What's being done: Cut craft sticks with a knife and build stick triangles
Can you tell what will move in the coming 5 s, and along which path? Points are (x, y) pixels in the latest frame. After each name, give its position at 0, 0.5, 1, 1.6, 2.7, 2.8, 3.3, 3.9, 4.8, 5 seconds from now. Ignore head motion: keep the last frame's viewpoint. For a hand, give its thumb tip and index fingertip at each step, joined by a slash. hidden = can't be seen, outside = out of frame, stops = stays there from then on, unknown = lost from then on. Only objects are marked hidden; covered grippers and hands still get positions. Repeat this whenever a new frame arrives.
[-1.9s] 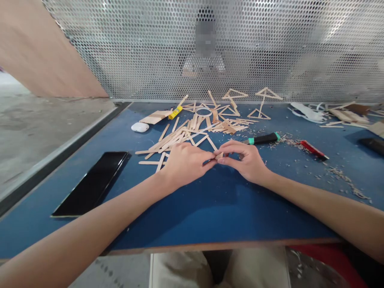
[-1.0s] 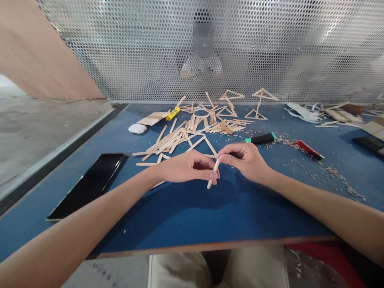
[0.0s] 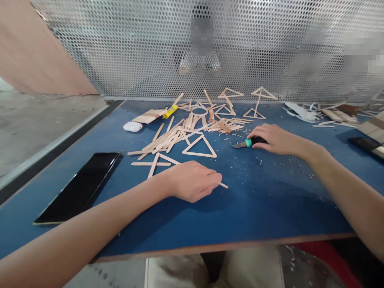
black and green utility knife: (253, 142) (257, 155) (237, 177) (235, 178) (237, 178) (237, 178) (239, 178) (235, 181) (238, 177) (238, 177)
pair of wooden craft sticks: (220, 183) (219, 191) (219, 191) (220, 192) (221, 191) (221, 191) (221, 192) (221, 191) (216, 186) (218, 188)
left hand: (213, 185)/(209, 188) (213, 192)/(208, 192) (213, 193)/(207, 192) (213, 194)/(208, 193) (212, 193)/(207, 191) (213, 193)/(207, 191) (213, 193)/(209, 191) (214, 193)/(208, 191) (218, 189)/(220, 189) (218, 189)/(220, 192)
right hand: (252, 147)/(246, 142) (257, 160)/(246, 158) (230, 189)/(234, 178) (229, 188)/(233, 178) (228, 189)/(235, 176) (229, 189)/(235, 176) stops

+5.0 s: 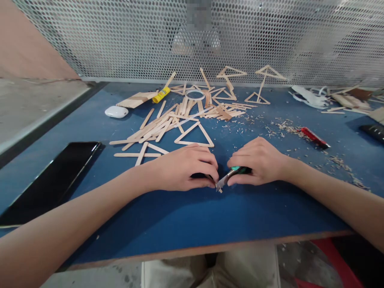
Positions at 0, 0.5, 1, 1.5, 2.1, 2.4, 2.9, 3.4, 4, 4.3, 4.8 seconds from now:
right hand: (230, 186)/(233, 170) (227, 185)/(233, 171) (227, 184)/(235, 171) (232, 186)/(241, 172) (228, 183)/(236, 171) (229, 186)/(238, 174) (227, 182)/(235, 172) (228, 184)/(239, 174) (228, 183)/(237, 172) (233, 185)/(243, 174) (233, 184)/(244, 173)

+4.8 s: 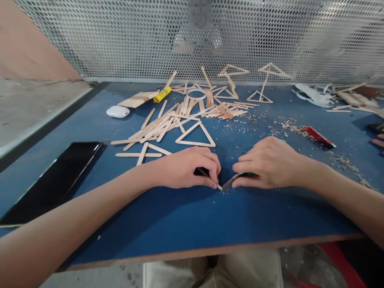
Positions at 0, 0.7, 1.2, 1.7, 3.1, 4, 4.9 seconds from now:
black and green utility knife: (241, 175) (240, 176) (236, 174) (238, 174) (228, 191) stops
pair of wooden craft sticks: (218, 185) (218, 185) (217, 184) (218, 191) stops
left hand: (218, 188)/(217, 189) (218, 187)/(217, 189) (217, 187)/(214, 188) (218, 191)/(213, 194) stops
right hand: (235, 185)/(247, 174) (235, 185)/(245, 175) (228, 187)/(238, 174) (230, 189)/(235, 175) (226, 196)/(232, 189) (226, 195)/(231, 189) (226, 195)/(237, 189)

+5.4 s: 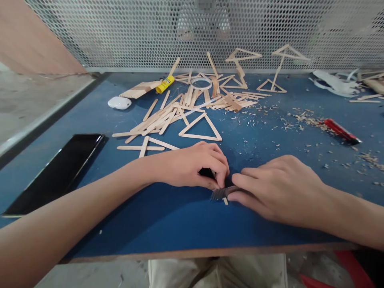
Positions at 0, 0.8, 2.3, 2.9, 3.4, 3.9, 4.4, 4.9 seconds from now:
black and green utility knife: (234, 190) (237, 192) (251, 184) (247, 178) (249, 165) (260, 150) stops
left hand: (222, 190)/(219, 193) (223, 193)/(221, 196) (224, 197)/(221, 196) (221, 208)/(233, 184) (228, 170)/(220, 173) (220, 171)/(216, 169) (216, 186)/(223, 192) (219, 188)/(222, 189)
right hand: (233, 196)/(243, 189) (236, 200)/(250, 193) (250, 191)/(261, 186) (240, 187)/(248, 179) (239, 170)/(246, 167) (251, 160)/(252, 162) stops

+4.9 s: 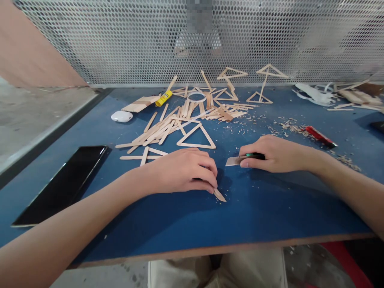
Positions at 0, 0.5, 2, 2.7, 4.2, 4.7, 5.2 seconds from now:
black and green utility knife: (249, 157) (249, 157) (234, 178) (236, 180) (240, 175) (234, 180) (224, 185)
pair of wooden craft sticks: (217, 193) (220, 186) (211, 187) (210, 191) (205, 185) (205, 186) (208, 187)
left hand: (214, 191)/(217, 193) (217, 182)/(220, 185) (210, 188)/(213, 191) (203, 192)/(211, 196) (206, 189)/(226, 171) (205, 188)/(209, 194) (204, 187)/(204, 196)
right hand: (242, 165)/(244, 167) (242, 166)/(243, 167) (228, 187)/(231, 178) (228, 192)/(232, 182) (236, 184)/(234, 180) (229, 186)/(227, 182) (226, 189)/(227, 182)

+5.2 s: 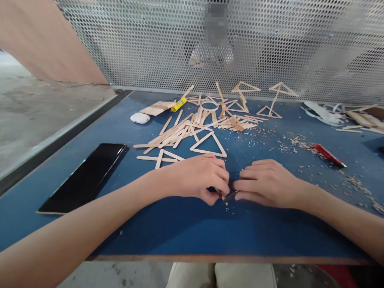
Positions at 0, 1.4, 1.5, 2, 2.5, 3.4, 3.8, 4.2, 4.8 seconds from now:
left hand: (217, 193)/(216, 201) (219, 192)/(221, 200) (219, 192)/(221, 200) (219, 192)/(222, 201) (221, 192)/(225, 199) stops
right hand: (237, 197)/(237, 190) (238, 197)/(244, 193) (238, 197)/(243, 192) (238, 196)/(241, 192) (238, 196)/(242, 190) (241, 199)/(247, 194) (249, 197)/(255, 191) (241, 198)/(240, 189) (243, 199)/(243, 190)

